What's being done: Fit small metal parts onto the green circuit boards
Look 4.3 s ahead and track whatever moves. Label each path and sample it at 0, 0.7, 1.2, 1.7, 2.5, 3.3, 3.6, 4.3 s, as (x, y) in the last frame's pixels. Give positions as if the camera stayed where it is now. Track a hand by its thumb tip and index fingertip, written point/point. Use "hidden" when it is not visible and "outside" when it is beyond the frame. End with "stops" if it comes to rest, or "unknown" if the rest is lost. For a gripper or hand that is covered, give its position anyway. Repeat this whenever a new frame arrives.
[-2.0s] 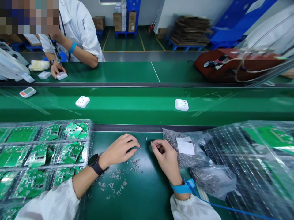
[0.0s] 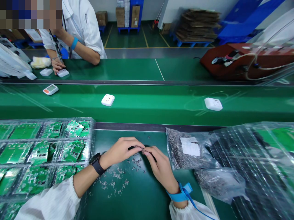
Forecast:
left hand: (142, 148)/(146, 149) (143, 146)/(146, 146) (140, 150)/(143, 150) (140, 149)/(143, 148) (142, 147)/(142, 151) (143, 152)/(146, 153) (145, 154)/(147, 155) (140, 149)/(142, 149)
right hand: (145, 151)/(141, 152) (145, 151)/(140, 149) (145, 151)/(141, 153) (145, 151)/(141, 150) (145, 150)/(142, 153) (147, 152)/(150, 161) (146, 153)/(151, 163) (145, 151)/(141, 151)

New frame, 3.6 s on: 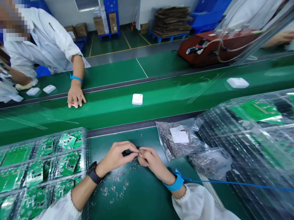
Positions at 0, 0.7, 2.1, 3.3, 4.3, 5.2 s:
small metal spring clip: (139, 152) (136, 148) (135, 146) stops
left hand: (136, 153)/(139, 154) (132, 149)/(134, 149) (135, 145)/(136, 144) (134, 146)/(140, 147) (133, 146)/(141, 145) (132, 147)/(132, 145)
right hand: (139, 152)/(145, 160) (137, 150)/(134, 151) (136, 150)/(135, 147) (136, 149)/(134, 150) (135, 149)/(134, 151) (137, 148)/(137, 150)

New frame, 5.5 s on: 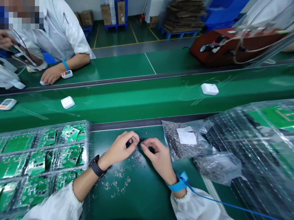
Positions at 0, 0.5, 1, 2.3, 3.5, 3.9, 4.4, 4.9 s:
clump of tangled metal clips: hidden hidden hidden (188, 131) (227, 124) (201, 136) (151, 139) (154, 141)
left hand: (137, 142)/(138, 143) (136, 141)/(139, 141) (134, 139)/(137, 141) (154, 167)/(152, 158) (141, 159)/(142, 146) (137, 160)/(142, 149) (129, 154)/(132, 152) (130, 155)/(129, 154)
right hand: (142, 144)/(143, 145) (156, 138)/(153, 136) (199, 134)/(193, 132) (188, 134)/(188, 132) (232, 122)/(225, 120) (203, 137)/(198, 133) (152, 156)/(149, 141) (137, 151)/(140, 135)

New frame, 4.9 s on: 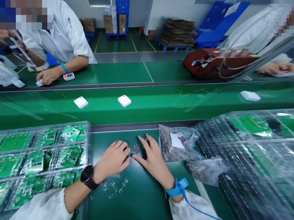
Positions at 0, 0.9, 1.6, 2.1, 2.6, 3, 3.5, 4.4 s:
clump of tangled metal clips: (151, 142) (157, 145) (155, 150) (162, 150) (145, 152) (164, 149) (159, 143) (153, 150)
left hand: (129, 156)/(127, 155) (129, 152)/(127, 153) (129, 152)/(127, 153) (129, 152)/(127, 153) (129, 145)/(131, 144) (136, 135)/(138, 138) (129, 143)/(133, 145) (151, 130)/(157, 132)
right hand: (135, 153)/(138, 137) (161, 141)/(157, 140) (155, 150)/(150, 150) (168, 150)/(159, 145) (147, 152)/(144, 152) (164, 145)/(160, 146) (164, 145)/(156, 140) (153, 150)/(150, 149)

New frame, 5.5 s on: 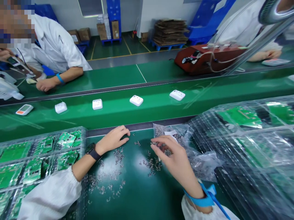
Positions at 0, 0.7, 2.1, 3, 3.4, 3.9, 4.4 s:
clump of tangled metal clips: (155, 145) (150, 153) hidden hidden hidden hidden hidden
left hand: (129, 138)/(131, 137) (125, 145)/(129, 149) (136, 153)/(137, 155) unknown
right hand: (154, 144)/(151, 142) (151, 149)/(146, 151) (141, 152)/(140, 155) unknown

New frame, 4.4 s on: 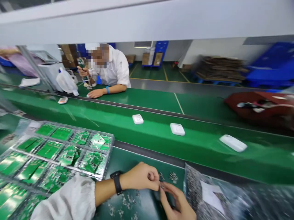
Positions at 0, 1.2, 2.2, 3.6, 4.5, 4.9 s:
left hand: (159, 188)/(157, 185) (154, 178)/(157, 179) (162, 183)/(161, 182) (156, 186)/(158, 190) (164, 210)/(168, 210) outside

